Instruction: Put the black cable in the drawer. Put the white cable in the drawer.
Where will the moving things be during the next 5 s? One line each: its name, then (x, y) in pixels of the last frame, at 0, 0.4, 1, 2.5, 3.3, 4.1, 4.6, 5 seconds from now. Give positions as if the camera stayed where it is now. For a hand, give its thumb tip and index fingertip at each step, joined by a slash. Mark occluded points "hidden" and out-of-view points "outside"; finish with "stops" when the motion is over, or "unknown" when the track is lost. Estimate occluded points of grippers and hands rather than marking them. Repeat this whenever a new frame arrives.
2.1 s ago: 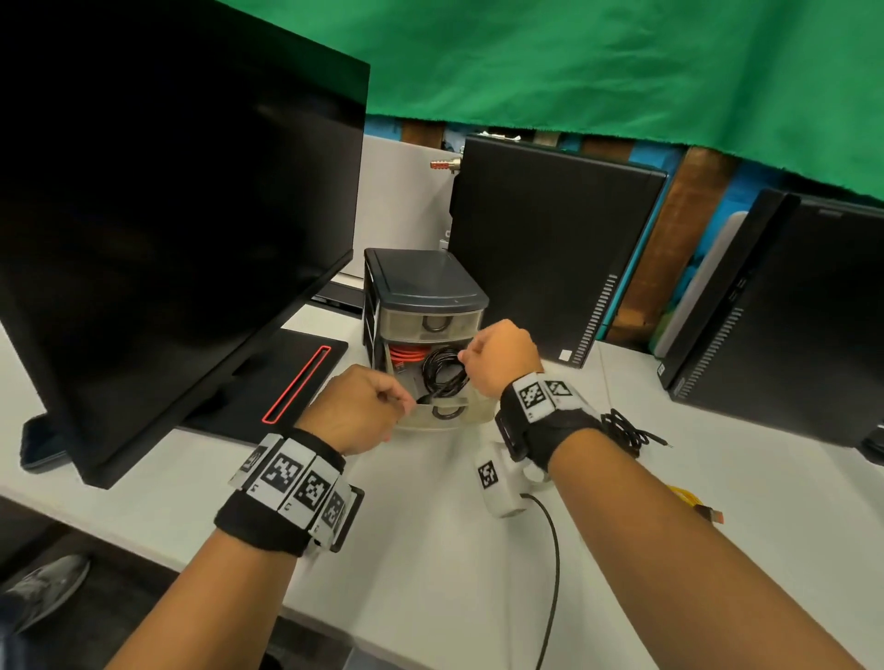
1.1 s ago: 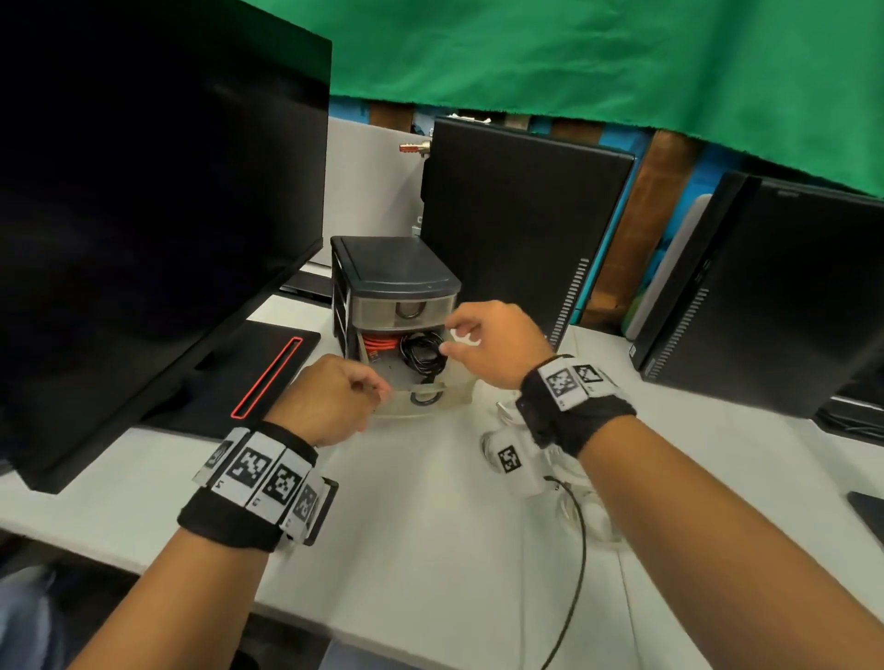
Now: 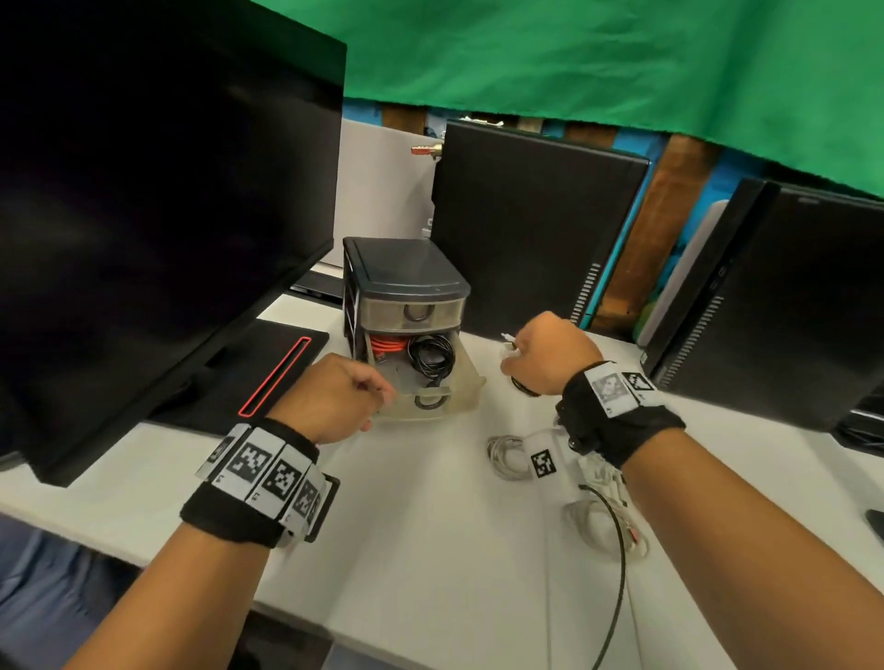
small white cable: (510, 341) (391, 366) (386, 367) hidden hidden hidden hidden hidden
bundled black cable: (602, 421) (602, 421) (602, 421) (574, 413) (568, 271) (474, 261) (396, 327) (387, 315)
translucent plastic drawer: (427, 395) (407, 404) (396, 406) (453, 334) (453, 334) hidden hidden hidden
translucent plastic drawer: (414, 314) (414, 314) (414, 314) (414, 314) (411, 312) (424, 340) (425, 366) (422, 361)
left hand: (389, 394)/(400, 397) (385, 392)/(380, 385) (392, 392)/(373, 384) (447, 330)/(455, 338) (433, 295)/(443, 303) (409, 313)/(396, 347) (406, 364)/(400, 367) (403, 360)/(396, 363)
right hand: (501, 363)/(518, 364) (400, 381)/(415, 392) (390, 379)/(404, 396) (560, 433)/(586, 412) (552, 295)/(578, 308) (462, 291)/(474, 298) (410, 345)/(413, 345) (387, 330)/(387, 319)

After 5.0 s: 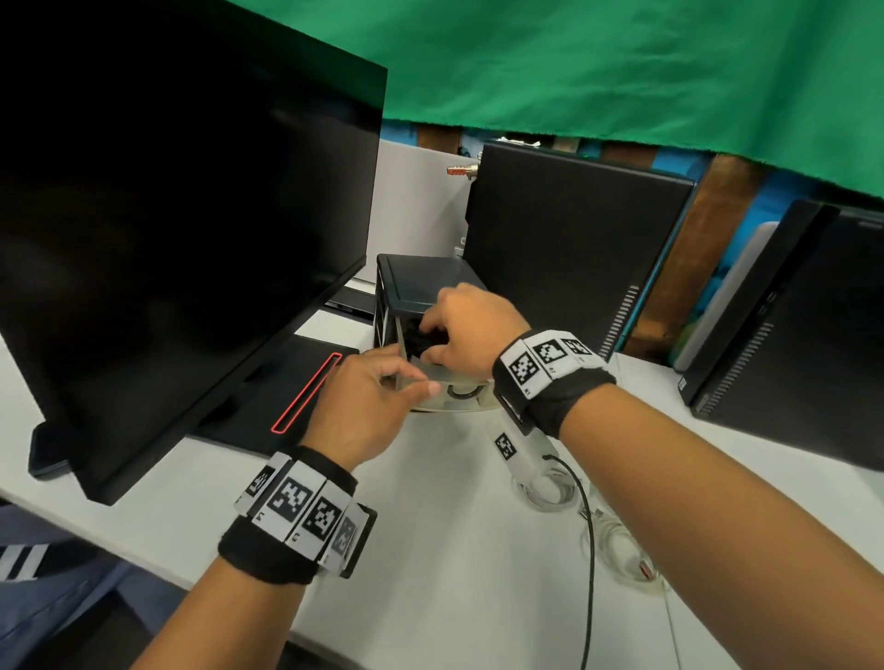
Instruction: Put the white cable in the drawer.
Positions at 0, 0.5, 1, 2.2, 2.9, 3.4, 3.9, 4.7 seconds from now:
small black coiled cable: (564, 401) (564, 401) (564, 401) (500, 286) (467, 347) (467, 347) (467, 347) hidden
grey-white coiled cable: (547, 486) (547, 486) (547, 486) (547, 486) (547, 486) (539, 482) (569, 373) (421, 351)
left hand: (438, 384)/(430, 386) (434, 383)/(428, 386) (429, 368)/(433, 358) (425, 373)/(433, 374) (426, 371)/(433, 369) (425, 372)/(434, 371) (425, 370)/(433, 370) (429, 372)/(426, 374)
right hand: (422, 352)/(422, 340) (411, 343)/(418, 343) (554, 337)/(552, 347) (513, 301)/(513, 305) (466, 324)/(482, 316) (534, 505)/(525, 452) (550, 395)/(554, 365) (414, 352)/(425, 348)

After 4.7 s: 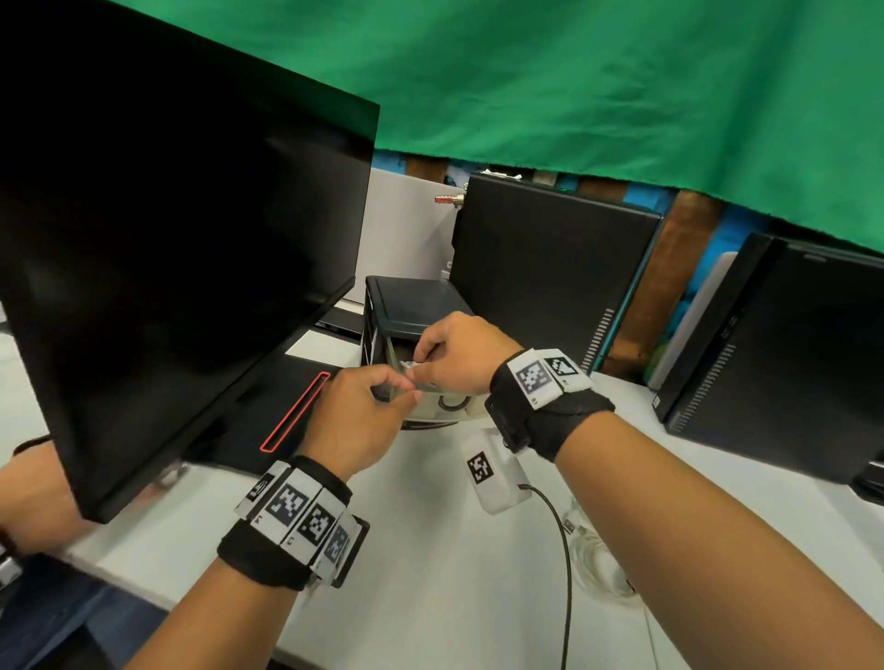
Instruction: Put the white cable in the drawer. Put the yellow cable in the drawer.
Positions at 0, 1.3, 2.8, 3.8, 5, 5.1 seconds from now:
yellow coiled cable: (676, 554) (676, 554) (715, 553) (701, 514) (413, 428) (416, 430)
translucent plastic drawer: (442, 399) (429, 355) (423, 349) stops
translucent plastic drawer: (430, 418) (430, 418) (413, 413) (447, 414) (413, 453) (413, 459)
left hand: (419, 391)/(416, 393) (417, 344)/(378, 305) (455, 406)/(462, 405) (459, 415)/(447, 413) (407, 442)/(396, 409) (419, 446)/(413, 430)
right hand: (404, 372)/(415, 368) (533, 338)/(535, 360) (683, 572)/(670, 529) (667, 525)/(659, 481) (403, 450)/(406, 431) (414, 444)/(415, 435)

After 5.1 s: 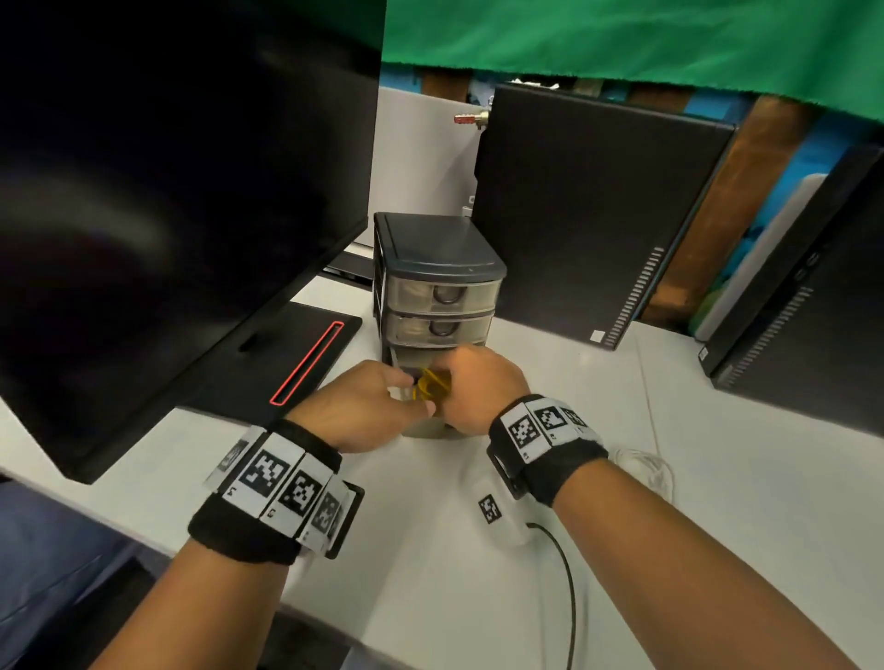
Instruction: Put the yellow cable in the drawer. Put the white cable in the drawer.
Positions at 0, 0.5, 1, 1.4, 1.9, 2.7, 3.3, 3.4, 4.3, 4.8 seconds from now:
yellow coiled cable: (432, 384) (409, 371) (425, 372) (429, 360) (403, 358) stops
white coiled USB cable: (639, 464) (639, 464) (639, 464) (639, 464) (639, 464) (639, 464) (618, 446) (595, 431) (430, 380) (444, 361)
translucent plastic drawer: (427, 417) (421, 408) (416, 383) (417, 387) (417, 386) (451, 399) (450, 398) (449, 397) (433, 404) (452, 401)
left hand: (435, 402)/(429, 384) (442, 414)/(439, 419) (454, 422)/(447, 431) (456, 424)/(456, 410) (454, 425)/(442, 433) (468, 436)/(437, 445) (453, 425)/(426, 451) (452, 423)/(425, 448) (449, 417)/(428, 437) (451, 416)/(424, 442)
right hand: (432, 398)/(433, 389) (426, 384)/(414, 388) (435, 365)/(431, 358) (448, 353)/(444, 358) (423, 382)/(418, 368) (604, 402)/(617, 391) (616, 474)/(608, 440) (604, 455)/(595, 424) (421, 376)/(435, 364) (464, 354)/(470, 350)

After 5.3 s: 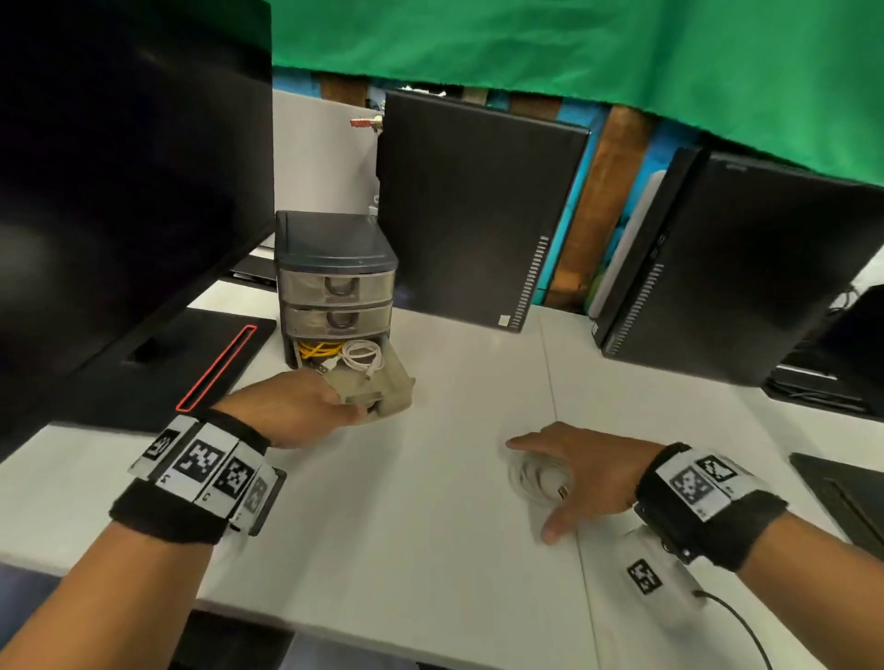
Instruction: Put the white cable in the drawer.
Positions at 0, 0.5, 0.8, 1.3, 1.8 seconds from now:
large off-white coiled cable: (540, 477) (469, 400) (342, 347) (321, 373) (334, 376)
translucent plastic drawer: (366, 388) (367, 383) (346, 395) (332, 404) (354, 395)
left hand: (367, 404)/(353, 423) (367, 404)/(353, 423) (326, 388)/(346, 395) (318, 375)/(322, 376) (338, 398)/(329, 429)
right hand: (543, 541)/(507, 442) (465, 439)/(444, 400) (336, 374)/(324, 337) (327, 390)/(330, 394) (367, 373)/(404, 401)

